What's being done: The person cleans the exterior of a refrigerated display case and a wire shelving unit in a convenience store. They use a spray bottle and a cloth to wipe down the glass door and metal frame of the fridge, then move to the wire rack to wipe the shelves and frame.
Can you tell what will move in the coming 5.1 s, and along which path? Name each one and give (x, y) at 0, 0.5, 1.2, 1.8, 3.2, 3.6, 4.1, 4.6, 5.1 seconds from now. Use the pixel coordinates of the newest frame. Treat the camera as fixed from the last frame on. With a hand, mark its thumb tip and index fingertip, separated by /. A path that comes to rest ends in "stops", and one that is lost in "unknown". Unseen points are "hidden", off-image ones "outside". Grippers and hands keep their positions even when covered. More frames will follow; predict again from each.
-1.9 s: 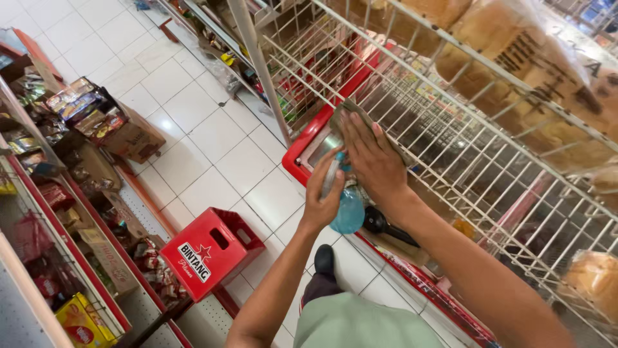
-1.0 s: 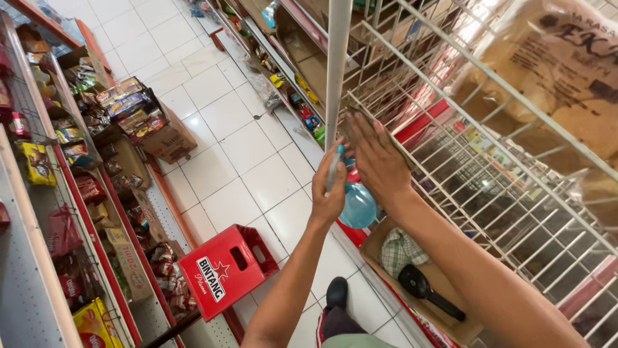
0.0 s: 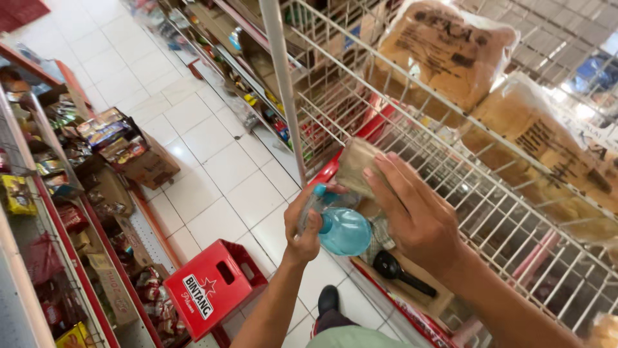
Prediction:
blue spray bottle: (340, 226) (328, 167) (340, 168) (386, 203) outside outside outside outside outside
olive cleaning cloth: (359, 166) (388, 71) (384, 83) (446, 135) outside outside outside outside hidden
left hand: (316, 212)/(332, 187) (318, 136)/(325, 105) (331, 122)/(334, 84) (387, 183)/(395, 137) outside outside outside outside outside
right hand: (399, 200)/(374, 173) (362, 113)/(350, 67) (360, 129)/(359, 98) (414, 178)/(411, 138) outside outside outside outside unknown

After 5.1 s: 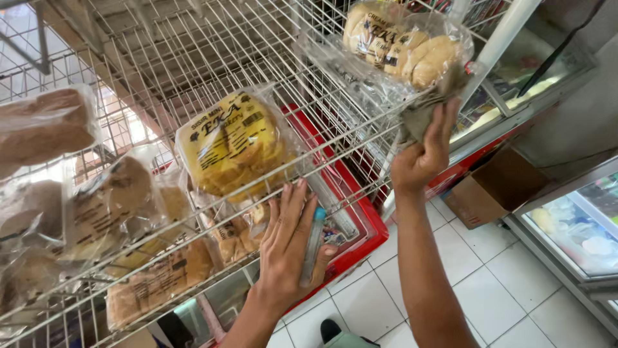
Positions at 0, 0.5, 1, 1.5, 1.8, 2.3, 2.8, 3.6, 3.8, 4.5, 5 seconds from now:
blue spray bottle: (314, 246) (357, 217) (369, 217) (297, 278) outside outside outside outside outside outside outside
olive cleaning cloth: (429, 108) (438, 100) (427, 105) (321, 222) (250, 330) outside outside outside outside outside outside
left hand: (335, 239)/(312, 197) (374, 208)/(353, 169) (380, 200)/(363, 162) (300, 276)/(286, 236) outside/(210, 339) outside outside outside outside outside outside
right hand: (424, 129)/(431, 102) (432, 125)/(435, 99) (429, 128)/(427, 101) (336, 233)/(329, 217) (262, 322)/(245, 317) outside outside outside outside outside outside

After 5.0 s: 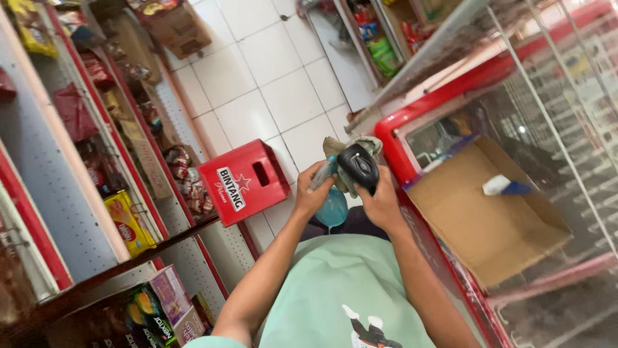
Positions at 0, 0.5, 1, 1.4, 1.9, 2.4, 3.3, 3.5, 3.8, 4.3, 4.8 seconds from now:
blue spray bottle: (330, 201) (241, 129) (174, 59) (100, 12) outside outside outside outside outside outside outside
olive cleaning cloth: (336, 158) (222, 87) (143, 30) outside outside outside outside outside outside outside outside
black barcode scanner: (359, 168) (262, 85) outside outside outside outside outside outside outside stops
checkered cloth: (368, 148) (250, 64) (160, 14) outside outside outside outside outside outside stops
left hand: (334, 177)/(334, 165) (230, 106)/(225, 96) (156, 40)/(149, 38) outside outside outside outside outside outside outside outside
right hand: (356, 185)/(365, 168) (258, 101)/(259, 87) (168, 5)/outside outside outside outside outside outside outside outside outside

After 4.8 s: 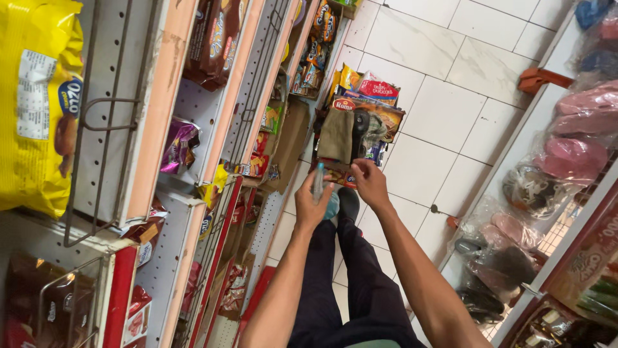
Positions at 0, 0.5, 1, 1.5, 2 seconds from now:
blue spray bottle: (327, 198) (389, 175) (379, 149) (377, 169) (165, 222)
left hand: (332, 184)/(324, 170) (390, 204)/(384, 163) (365, 184)/(357, 161) (362, 190)/(353, 165) (195, 264)/(120, 256)
right hand: (352, 165)/(356, 160) (397, 178)/(402, 167) (384, 152)/(395, 143) (371, 180)/(376, 166) (193, 220)/(194, 201)

